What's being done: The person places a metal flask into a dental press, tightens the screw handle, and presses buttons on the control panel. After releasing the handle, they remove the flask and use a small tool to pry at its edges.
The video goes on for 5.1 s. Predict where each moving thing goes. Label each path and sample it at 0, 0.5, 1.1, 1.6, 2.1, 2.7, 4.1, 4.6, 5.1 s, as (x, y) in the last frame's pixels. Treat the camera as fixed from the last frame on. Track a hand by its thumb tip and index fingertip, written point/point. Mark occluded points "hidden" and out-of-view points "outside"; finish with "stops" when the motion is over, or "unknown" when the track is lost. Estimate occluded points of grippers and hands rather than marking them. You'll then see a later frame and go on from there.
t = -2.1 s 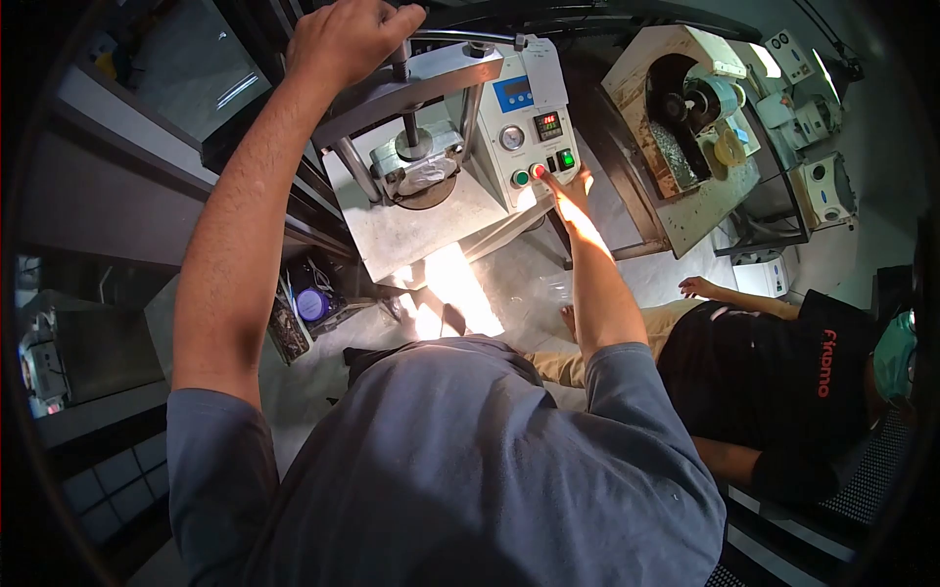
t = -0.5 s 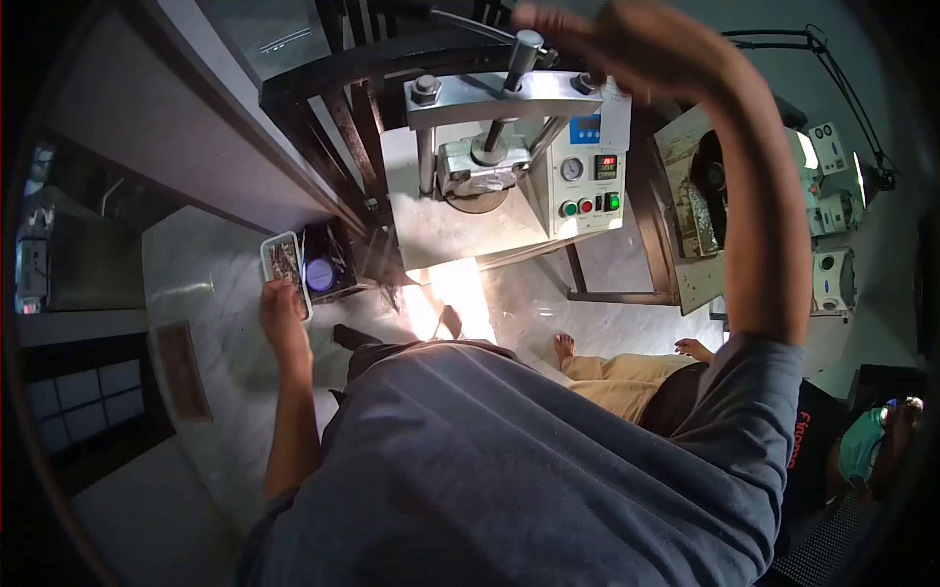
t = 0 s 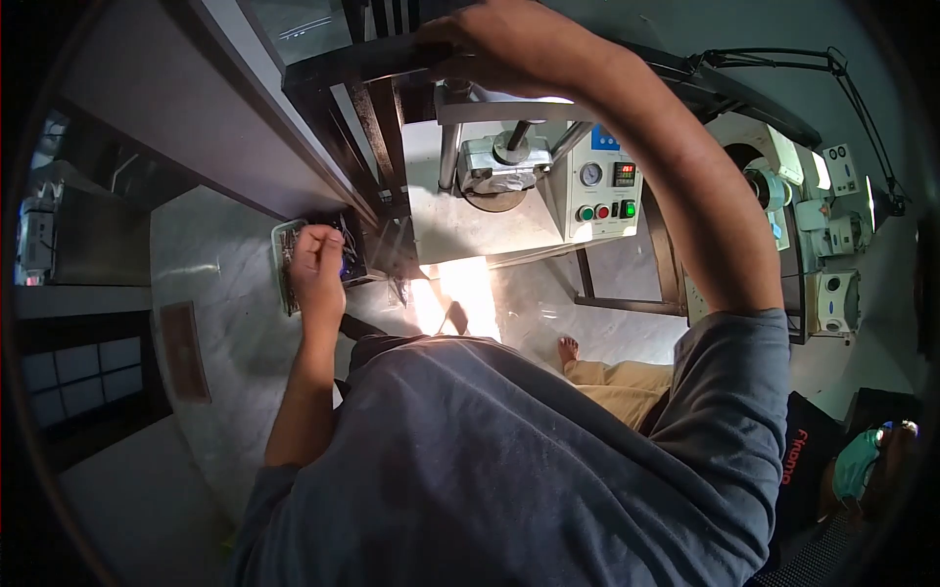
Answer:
dark patterned cloth: hidden hidden hidden hidden hidden (279, 225) (473, 145) stops
left hand: (333, 233)/(335, 242) (322, 264)/(324, 273) (316, 283)/(315, 288) unknown
right hand: (437, 81)/(427, 37) (575, 3)/(623, 56) (509, 1)/(554, 18) unknown

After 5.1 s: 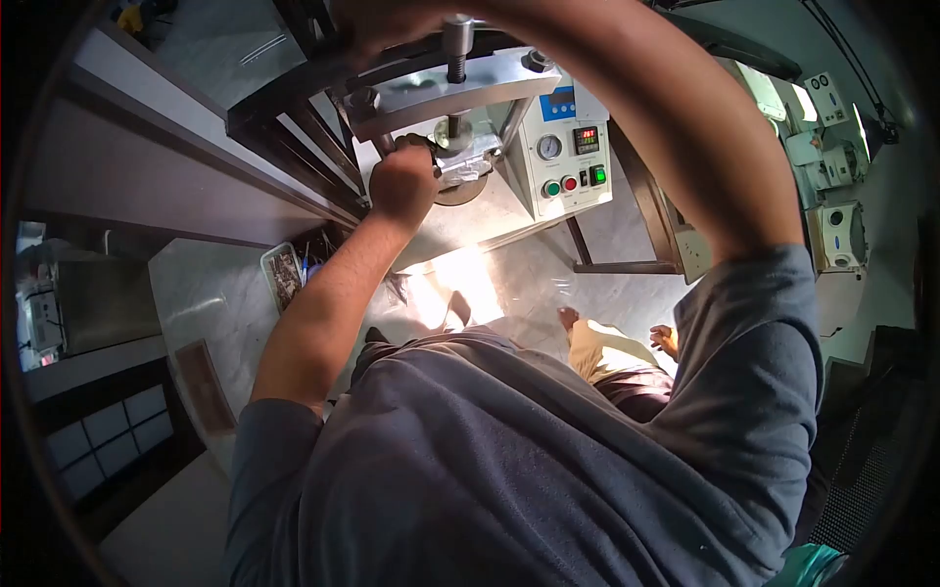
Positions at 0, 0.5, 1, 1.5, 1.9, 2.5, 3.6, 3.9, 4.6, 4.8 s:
metal dental flask: (464, 161) (462, 162) (457, 167) (456, 190) (461, 221) (461, 247) (427, 270) (422, 248) (416, 222) (411, 234)
dark patterned cloth: (417, 147) (413, 145) (417, 155) (420, 191) (393, 232) (378, 270) (370, 280) (372, 257) (362, 234) (283, 302)
left hand: (429, 172)/(420, 156) (426, 176)/(417, 155) (429, 184)/(417, 164) (423, 214)/(414, 159) (418, 253)/(399, 181) (427, 300)/(380, 210) (389, 297)/(372, 241) (393, 271)/(372, 221) (376, 250)/(355, 212) (295, 299)/(277, 286)
right hand: (385, 39)/(401, 43) (539, 128)/(549, 104) (484, 176)/(485, 132) (474, 219)/(495, 177) (494, 261)/(518, 193) (491, 288)/(520, 212) (459, 295)/(467, 240) (447, 270)/(455, 221) (440, 248)/(452, 196) (428, 261)/(464, 207)

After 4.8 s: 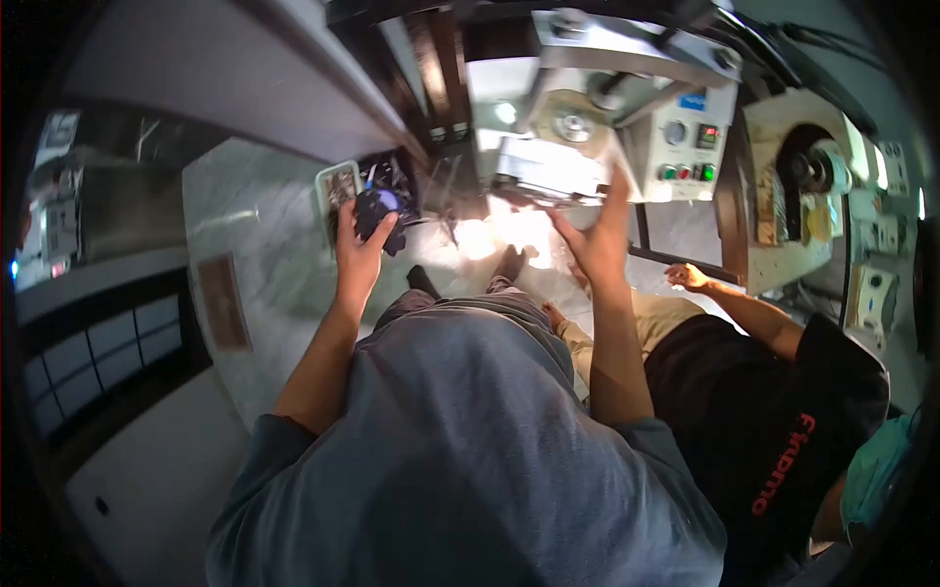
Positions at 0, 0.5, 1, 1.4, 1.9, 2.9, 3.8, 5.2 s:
dark patterned cloth: (378, 217) (291, 342) (307, 386) (311, 384) (323, 300) (506, 166) (517, 166) (510, 160)
slim metal prying tool: hidden hidden hidden hidden (371, 246) (577, 218) (589, 143) (579, 145)
left hand: (394, 217)/(372, 199) (289, 341)/(282, 341) (297, 379)/(296, 374) (310, 379)/(305, 385) (317, 314)/(312, 306) (501, 193)/(500, 147) (501, 194)/(531, 123) (488, 185)/(522, 126)
right hand: (560, 207)/(615, 166) (382, 207)/(387, 207) (374, 184)/(382, 175) (368, 184)/(382, 177) (351, 262)/(373, 262) (551, 230)/(556, 242) (608, 167)/(606, 147) (601, 167)/(597, 147)

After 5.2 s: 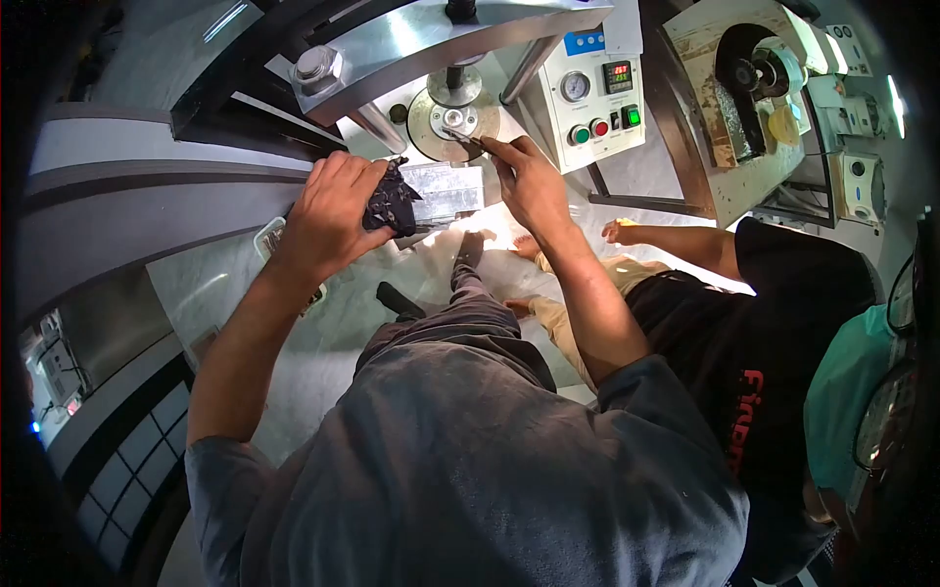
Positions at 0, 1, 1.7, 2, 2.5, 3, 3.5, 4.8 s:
right hand: (500, 155)/(490, 136) (502, 159)/(493, 137) (503, 157)/(502, 139) (499, 159)/(495, 140) (496, 151)/(497, 140) (494, 157)/(495, 151) (488, 155)/(491, 152) (494, 162)/(507, 169)

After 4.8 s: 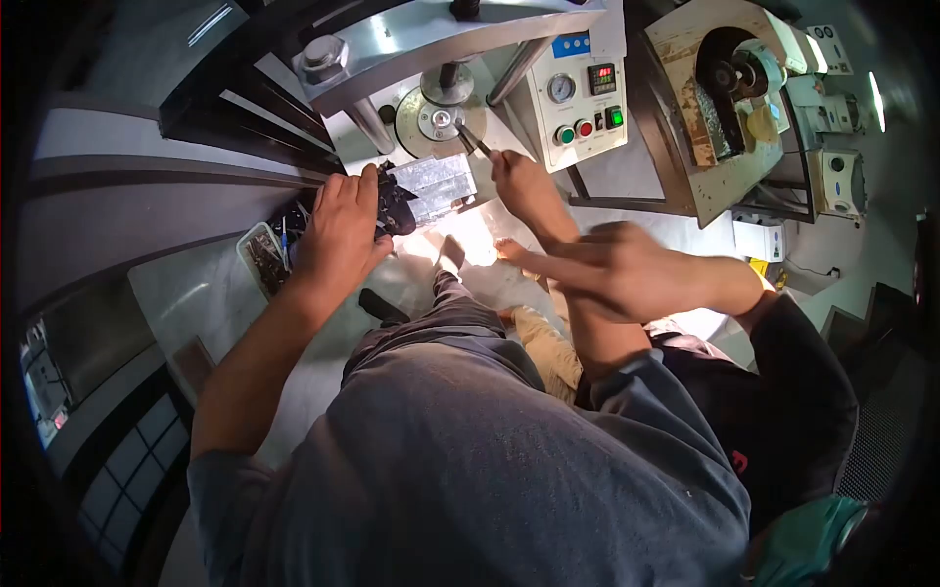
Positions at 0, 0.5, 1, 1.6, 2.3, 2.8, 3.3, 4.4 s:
metal dental flask: (430, 188) (431, 190) (428, 188) (434, 189) (430, 188) (405, 191) (400, 192) (428, 138)
dark patterned cloth: (392, 203) (388, 205) (390, 206) (394, 208) (389, 204) (365, 222) (371, 225) (412, 183)
slim metal prying tool: (474, 141) (483, 153) (477, 134) (513, 161) (632, 125) (629, 117) (628, 117) (487, 127)
left hand: (383, 234)/(373, 164) (381, 238)/(373, 165) (380, 237)/(367, 169) (389, 236)/(373, 188) (393, 228)/(374, 172) (388, 238)/(354, 199) (380, 245)/(345, 190) (442, 173)/(388, 172)
right hand: (484, 162)/(496, 169) (458, 201)/(464, 179) (470, 234)/(433, 189) (526, 171)/(529, 182) (566, 135)/(618, 131) (566, 135)/(619, 127) (568, 134)/(616, 127) (506, 139)/(509, 142)

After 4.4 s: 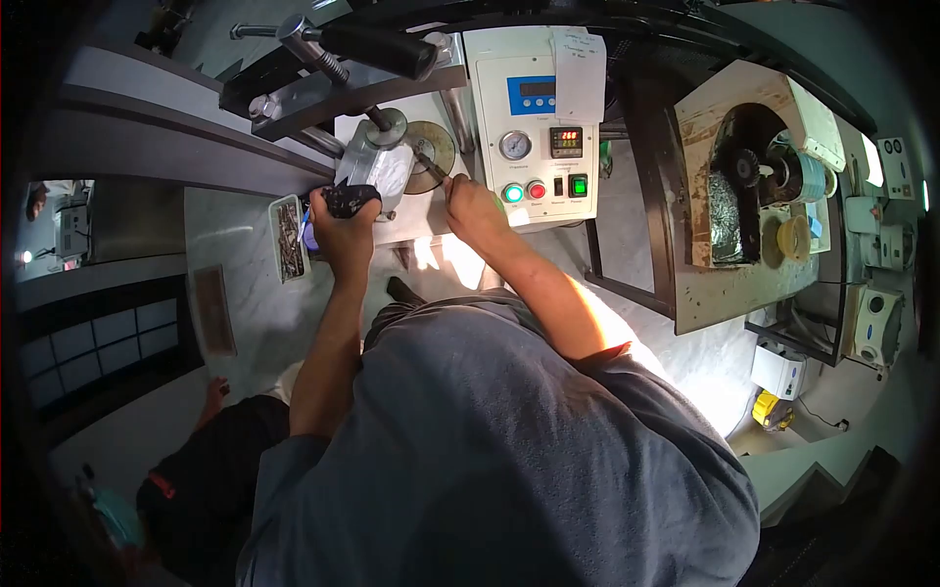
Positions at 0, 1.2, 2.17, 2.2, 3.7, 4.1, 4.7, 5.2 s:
metal dental flask: (373, 167) (400, 152) (403, 147) (404, 145) (403, 145) (398, 145) (368, 202) (346, 211)
dark patterned cloth: (350, 200) (368, 171) (375, 168) (376, 167) (375, 155) (372, 160) (348, 236) (327, 247)
slim metal prying tool: (433, 169) (437, 174) (419, 193) (420, 193) (449, 219) (449, 219) (449, 219) (401, 225)
left hand: (374, 198)/(337, 186) (392, 172)/(349, 153) (394, 171)/(353, 154) (394, 170)/(353, 154) (395, 166)/(347, 138) (394, 166)/(351, 141) (362, 231)/(337, 225) (336, 246)/(333, 239)
right hand: (446, 183)/(456, 187) (434, 180)/(451, 185) (437, 182)/(449, 185) (437, 182)/(448, 185) (546, 198)/(578, 156) (544, 114)/(580, 39) (446, 182)/(432, 158) (420, 244)/(434, 242)

